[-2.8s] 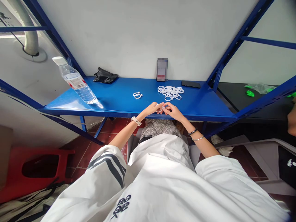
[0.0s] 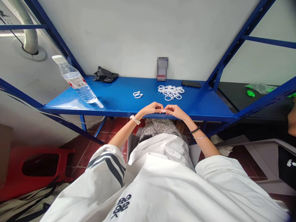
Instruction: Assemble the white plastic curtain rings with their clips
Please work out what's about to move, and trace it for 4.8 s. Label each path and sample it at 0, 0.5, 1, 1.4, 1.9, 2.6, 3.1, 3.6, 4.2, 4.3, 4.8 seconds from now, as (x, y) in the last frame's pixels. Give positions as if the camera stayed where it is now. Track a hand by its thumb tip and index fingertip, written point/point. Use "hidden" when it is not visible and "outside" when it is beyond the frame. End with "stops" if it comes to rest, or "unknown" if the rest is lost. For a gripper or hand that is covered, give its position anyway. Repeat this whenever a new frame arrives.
white plastic curtain ring: (164, 111) (164, 111) (164, 110) (165, 108) (165, 108) (166, 107) (164, 106) stops
left hand: (165, 111)/(163, 113) (166, 112)/(163, 113) (166, 110)/(163, 112) (166, 108)/(164, 110) (166, 109)/(163, 110) (166, 110)/(164, 109) (165, 108)/(165, 107) (166, 108)/(167, 105) (167, 109)/(167, 102) stops
right hand: (163, 111)/(164, 112) (163, 111)/(165, 113) (163, 110)/(164, 112) (165, 108)/(165, 110) (166, 109)/(167, 109) (165, 110)/(165, 105) (165, 109)/(166, 109) (166, 108)/(168, 108) (166, 109)/(167, 102) stops

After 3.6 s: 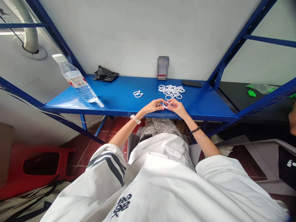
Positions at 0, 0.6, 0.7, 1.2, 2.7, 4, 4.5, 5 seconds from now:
left hand: (166, 108)/(168, 104) (167, 108)/(167, 102) (167, 109)/(167, 102) (166, 108)/(166, 102) (166, 108)/(165, 109) (166, 105)/(162, 106) stops
right hand: (167, 108)/(168, 107) (167, 109)/(168, 101) (167, 109)/(168, 101) (165, 108)/(165, 101) (164, 109)/(168, 101) (168, 104)/(169, 106) (165, 109)/(166, 105) (163, 111)/(163, 105)

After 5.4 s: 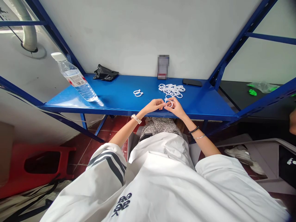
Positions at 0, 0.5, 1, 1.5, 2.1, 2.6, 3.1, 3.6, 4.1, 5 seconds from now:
white plastic curtain ring: (169, 104) (167, 105) (166, 106) (165, 109) (165, 109) (165, 108) (165, 104) stops
right hand: (164, 107)/(167, 101) (166, 104)/(165, 102) (167, 104)/(167, 109) (164, 110)/(167, 113) (164, 110)/(166, 112) (163, 108)/(165, 111) (166, 105)/(166, 106) (166, 107)/(166, 103) (166, 108)/(167, 102) (167, 106)/(166, 100)

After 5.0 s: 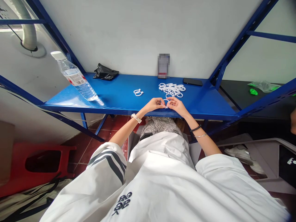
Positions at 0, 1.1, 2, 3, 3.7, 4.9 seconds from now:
left hand: (167, 107)/(164, 106) (166, 104)/(165, 99) (165, 100)/(164, 100) stops

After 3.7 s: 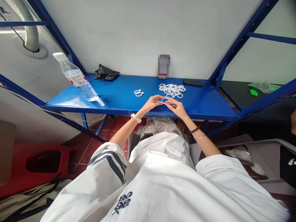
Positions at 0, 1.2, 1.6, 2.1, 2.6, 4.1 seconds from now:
white plastic curtain ring: (165, 101) (166, 102) (166, 103) (166, 104) (166, 107) (165, 109)
left hand: (164, 102)/(165, 99) (165, 102)/(165, 101) (166, 104)/(166, 100) (166, 103)/(166, 103) (166, 108)/(165, 109) (167, 109)/(165, 110)
right hand: (167, 105)/(164, 103) (169, 102)/(167, 101) (169, 103)/(169, 99) (168, 105)/(166, 102) (166, 108)/(167, 108) (165, 109)/(166, 110)

